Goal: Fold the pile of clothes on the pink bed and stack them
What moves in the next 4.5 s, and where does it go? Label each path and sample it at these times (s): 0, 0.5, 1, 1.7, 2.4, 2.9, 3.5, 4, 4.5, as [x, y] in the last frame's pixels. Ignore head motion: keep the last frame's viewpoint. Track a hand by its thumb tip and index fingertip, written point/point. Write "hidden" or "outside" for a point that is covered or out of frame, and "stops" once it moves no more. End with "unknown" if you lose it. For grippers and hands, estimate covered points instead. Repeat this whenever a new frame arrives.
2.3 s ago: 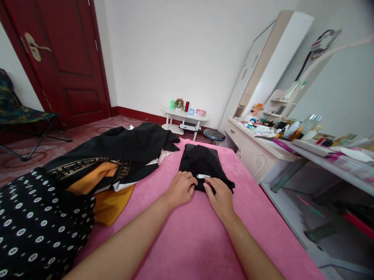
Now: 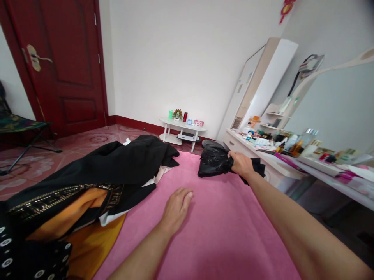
small black garment with white tag: [214, 163] [220, 166] [220, 167] [224, 176] stops
black top with polka-dot sleeves: [26, 253] [26, 253] [26, 253] [26, 253] [26, 253] [26, 253] [26, 253] outside [97, 237]
left hand: [191, 193]/[196, 193] [195, 196]/[198, 199] [196, 196]/[197, 203] [193, 201]/[197, 202] [197, 227]/[191, 207] [195, 243]/[187, 216] unknown
right hand: [232, 162]/[229, 157] [203, 173]/[208, 161] [204, 173]/[203, 163] [217, 180]/[230, 174] [225, 223]/[231, 210] [227, 232]/[233, 217] [227, 228]/[232, 215] [228, 231]/[232, 219] [275, 232]/[265, 220]

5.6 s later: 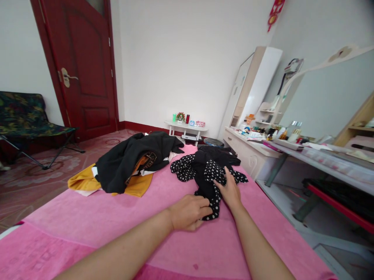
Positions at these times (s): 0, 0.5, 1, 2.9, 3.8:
black top with polka-dot sleeves: [209, 173] [228, 168] [209, 174] [213, 185] [208, 198]
left hand: [204, 222]/[211, 215] [193, 190]/[199, 184] [159, 157]/[163, 151] [160, 129]/[157, 126] [164, 229]/[176, 228]
right hand: [217, 180]/[224, 169] [258, 160]/[258, 164] [249, 151]/[256, 150] [242, 116]/[240, 117] [249, 237]/[240, 221]

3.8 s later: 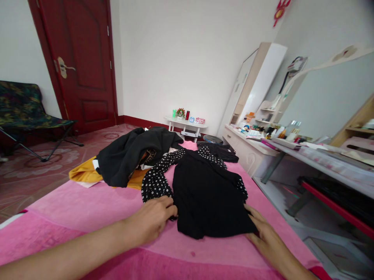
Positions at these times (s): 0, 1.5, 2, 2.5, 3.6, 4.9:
black top with polka-dot sleeves: [206, 193] [200, 201] hidden hidden [202, 201] [197, 214]
left hand: [164, 220]/[175, 219] [150, 171]/[160, 170] unknown
right hand: [243, 229]/[236, 214] [262, 265]/[247, 230] unknown

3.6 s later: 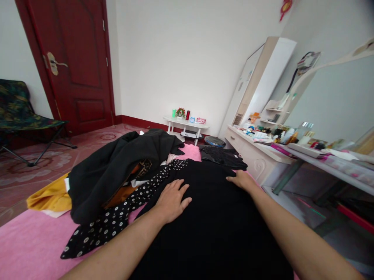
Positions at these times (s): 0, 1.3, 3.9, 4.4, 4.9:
black top with polka-dot sleeves: [207, 222] [204, 250] outside outside [195, 235]
left hand: [191, 197]/[190, 183] [176, 187]/[180, 177] outside/[176, 263] outside [188, 157]/[187, 145]
right hand: [228, 175]/[234, 175] [268, 229]/[262, 233] outside/[291, 272] unknown

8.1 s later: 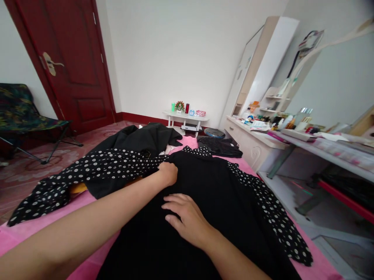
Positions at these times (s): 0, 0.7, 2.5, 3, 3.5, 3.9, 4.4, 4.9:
black top with polka-dot sleeves: [207, 214] [205, 202] [201, 193] [202, 193] [200, 196] [200, 196] [194, 192] [198, 206]
right hand: [168, 219]/[161, 207] [225, 160]/[225, 158] [213, 151]/[212, 152] [214, 148]/[213, 148] [219, 153]/[220, 152] [218, 158]/[220, 156] [220, 153]/[223, 153] [220, 163]/[225, 158]

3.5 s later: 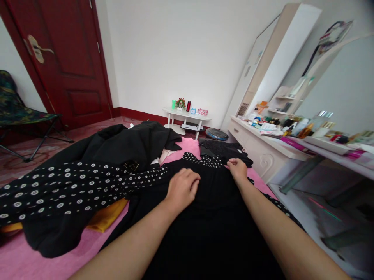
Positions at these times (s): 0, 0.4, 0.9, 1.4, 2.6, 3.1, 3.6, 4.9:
black top with polka-dot sleeves: [202, 218] [203, 223] [194, 214] [199, 237] outside [201, 268] [200, 258] [193, 234]
left hand: [198, 181]/[200, 181] [179, 160]/[176, 160] [180, 152]/[177, 151] [183, 164]/[187, 161] unknown
right hand: [226, 162]/[227, 161] [225, 169]/[227, 166] [227, 162]/[230, 162] [228, 175]/[233, 168] unknown

